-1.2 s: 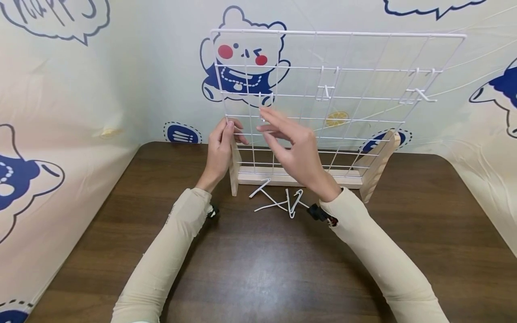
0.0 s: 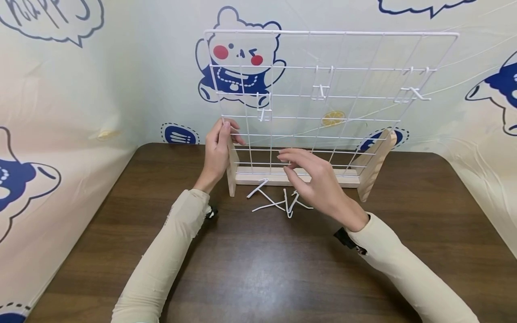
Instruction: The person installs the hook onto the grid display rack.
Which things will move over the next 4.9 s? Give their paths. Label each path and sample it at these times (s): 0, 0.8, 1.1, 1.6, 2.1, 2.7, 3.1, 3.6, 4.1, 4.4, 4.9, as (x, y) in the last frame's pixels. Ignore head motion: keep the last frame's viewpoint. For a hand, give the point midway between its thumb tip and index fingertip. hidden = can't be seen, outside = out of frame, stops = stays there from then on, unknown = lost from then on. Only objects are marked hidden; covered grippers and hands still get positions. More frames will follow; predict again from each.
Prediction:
short white wire hook: (296, 201) (296, 201) (296, 201) (296, 201) (296, 201) (302, 204) (303, 204) (313, 202) (310, 202) (314, 196) (314, 188)
right hand: (275, 163) (285, 180) (290, 186) (294, 195) (293, 207) (300, 203) (296, 200) (306, 196) (305, 199) (306, 190) (308, 185)

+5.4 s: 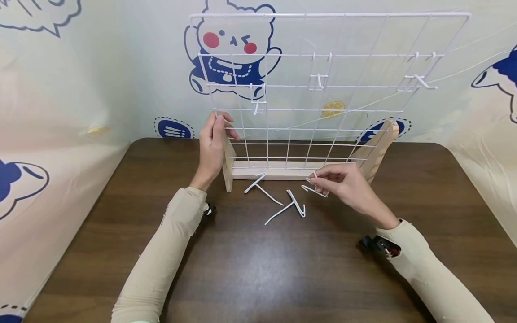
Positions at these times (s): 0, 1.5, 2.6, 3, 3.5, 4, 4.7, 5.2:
short white wire hook: (314, 188) (331, 169) (355, 141) (360, 128) (363, 120) (359, 126) stops
right hand: (305, 182) (328, 173) (354, 146) (359, 134) (361, 125) (352, 136) (352, 156) (332, 175)

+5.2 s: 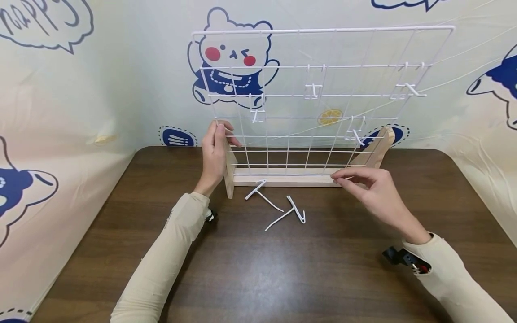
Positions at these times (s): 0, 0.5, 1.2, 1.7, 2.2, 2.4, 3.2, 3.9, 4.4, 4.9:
long white wire hook: (292, 209) (292, 209) (292, 209) (280, 218) (292, 226) (293, 227) (310, 227) (315, 215) (315, 207) (321, 196)
right hand: (329, 180) (310, 187) (279, 211) (274, 224) (284, 227) (286, 229) (294, 221) (298, 209) (307, 200) (310, 188)

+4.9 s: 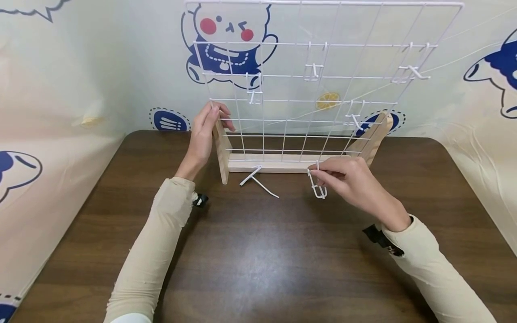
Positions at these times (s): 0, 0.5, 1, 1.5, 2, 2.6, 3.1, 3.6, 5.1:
long white wire hook: (317, 183) (319, 170) (323, 157) (334, 151) (338, 147) (334, 153) stops
right hand: (307, 175) (311, 164) (319, 159) (330, 156) (334, 150) (326, 163) (328, 161) (334, 163) (277, 179)

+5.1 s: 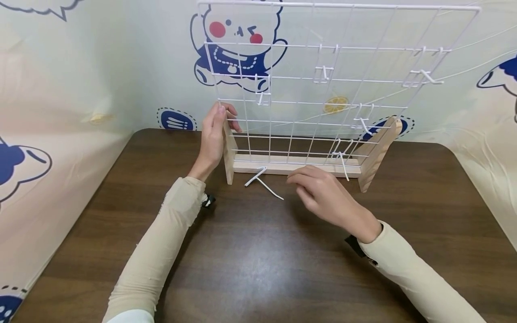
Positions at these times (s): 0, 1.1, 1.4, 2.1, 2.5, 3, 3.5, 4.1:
long white wire hook: (258, 179) (258, 179) (257, 178) (257, 187) (262, 192) (258, 193) (261, 194) (265, 186)
right hand: (284, 183) (254, 187) (255, 195) (260, 187) (256, 181) (248, 188) (251, 189) (256, 183)

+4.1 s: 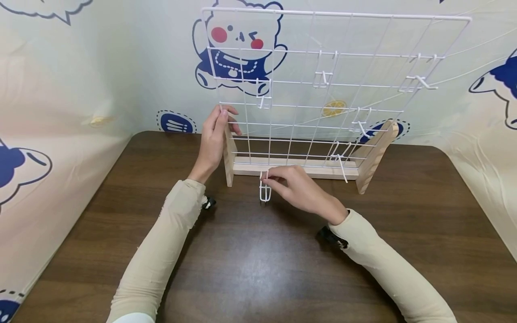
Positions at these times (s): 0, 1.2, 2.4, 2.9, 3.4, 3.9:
long white wire hook: (265, 188) (268, 167) (258, 144) (257, 134) (259, 139) (260, 139)
right hand: (256, 184) (258, 171) (246, 157) (246, 147) (248, 153) (250, 158)

